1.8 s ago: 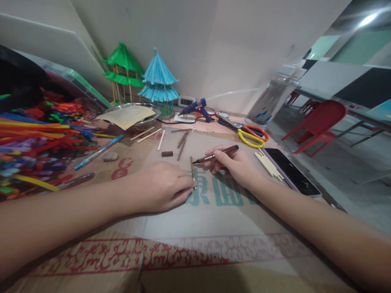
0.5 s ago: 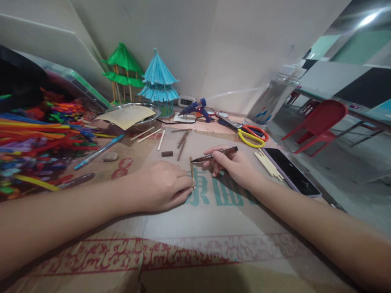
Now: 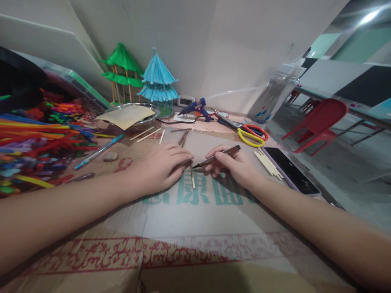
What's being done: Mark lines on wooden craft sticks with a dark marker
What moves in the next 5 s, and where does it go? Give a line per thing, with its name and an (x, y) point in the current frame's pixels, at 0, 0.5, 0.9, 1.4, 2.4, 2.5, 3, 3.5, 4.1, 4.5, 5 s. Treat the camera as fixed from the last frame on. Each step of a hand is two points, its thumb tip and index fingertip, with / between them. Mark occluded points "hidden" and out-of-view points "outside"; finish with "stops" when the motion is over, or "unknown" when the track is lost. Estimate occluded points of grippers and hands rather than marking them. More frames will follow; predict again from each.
dark brown marker: (216, 157) (215, 159) (214, 160) (215, 159) (215, 167) (215, 166) (215, 169) (216, 165) (216, 166) stops
left hand: (184, 165)/(194, 161) (184, 168)/(191, 168) stops
right hand: (211, 152)/(207, 158) (210, 153)/(207, 160) (207, 155)/(205, 163) (208, 154)/(206, 162) (208, 161)/(206, 170) (208, 160)/(206, 169) (207, 164)/(206, 173) (208, 159)/(206, 167) (209, 160)/(207, 168) (208, 161)/(207, 171) (208, 162)/(206, 172)

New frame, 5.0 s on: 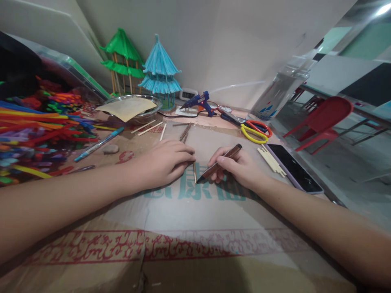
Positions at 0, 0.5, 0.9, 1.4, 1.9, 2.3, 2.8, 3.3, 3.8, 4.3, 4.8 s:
right hand: (212, 157)/(209, 167) (213, 152)/(209, 160) (211, 157)/(210, 166) (212, 155)/(210, 165) (213, 156)/(211, 166) (211, 158)/(210, 168) (212, 157)/(210, 167) (213, 154)/(210, 162) (212, 157)/(211, 167) (213, 155)/(211, 164) (214, 151)/(211, 159)

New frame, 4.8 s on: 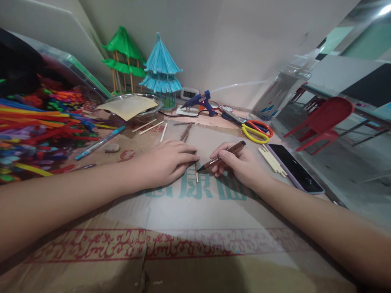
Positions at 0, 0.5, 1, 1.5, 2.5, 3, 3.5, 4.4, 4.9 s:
right hand: (215, 150)/(212, 159) (214, 154)/(212, 163) (215, 151)/(211, 159) (215, 154)/(211, 162) (214, 157)/(212, 167) (210, 159)/(211, 163) (209, 161)/(211, 164) (209, 161)/(210, 165) (208, 166)/(211, 168)

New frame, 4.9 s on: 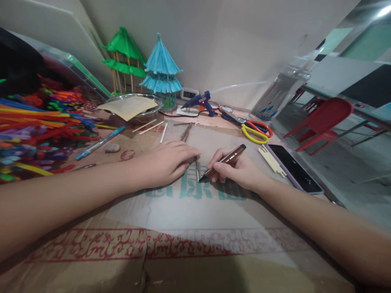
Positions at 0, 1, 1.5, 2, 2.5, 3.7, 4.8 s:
right hand: (208, 166)/(211, 168) (212, 161)/(210, 166) (210, 164)/(209, 169) (210, 162)/(207, 168) (211, 154)/(209, 160) (210, 156)/(207, 162) (210, 158)/(207, 163)

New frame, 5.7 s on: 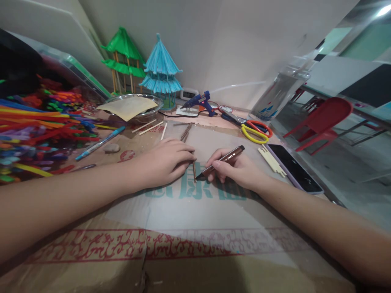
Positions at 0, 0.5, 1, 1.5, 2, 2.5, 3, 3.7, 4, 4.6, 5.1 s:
dark brown marker: (220, 163) (219, 164) (218, 166) (220, 164) (219, 164) (233, 143) (235, 141) (233, 141) (232, 142) (233, 141) (228, 145)
wooden craft stick (colored brown): (194, 168) (194, 170) (195, 169) (194, 169) (194, 168) (195, 166) (184, 129) (182, 131) stops
wooden craft stick (pale): (164, 131) (164, 131) (164, 131) (164, 131) (164, 131) (164, 131) hidden hidden hidden hidden (199, 172)
left hand: (188, 163)/(195, 162) (188, 164)/(196, 162) (188, 164)/(197, 162) (188, 164)/(196, 162) (188, 164)/(196, 162) (197, 188)/(202, 156) (181, 140)/(189, 123) (162, 132)/(166, 131) (166, 132)/(166, 132) (190, 164)/(195, 165) (197, 187)/(203, 175)
right hand: (208, 163)/(207, 169) (207, 164)/(207, 169) (207, 163)/(207, 170) (208, 163)/(207, 169) (207, 163)/(207, 169) (225, 140)/(220, 146) (230, 135)/(222, 142) (226, 136)/(221, 143) (225, 138)/(219, 143) (225, 138)/(220, 142) (220, 140)/(214, 145)

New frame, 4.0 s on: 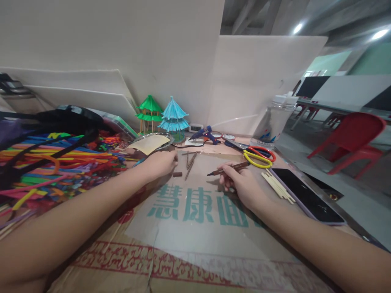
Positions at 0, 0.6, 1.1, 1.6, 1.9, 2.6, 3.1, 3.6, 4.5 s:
dark brown marker: (229, 168) (229, 168) (224, 171) (222, 175) stops
left hand: (175, 162)/(176, 161) (194, 189)/(199, 190) (199, 212)/(205, 200) (198, 209)/(204, 201) (196, 208)/(203, 201) stops
right hand: (221, 165)/(218, 170) (221, 165)/(218, 169) (217, 168)/(214, 172) (214, 172)/(216, 176) stops

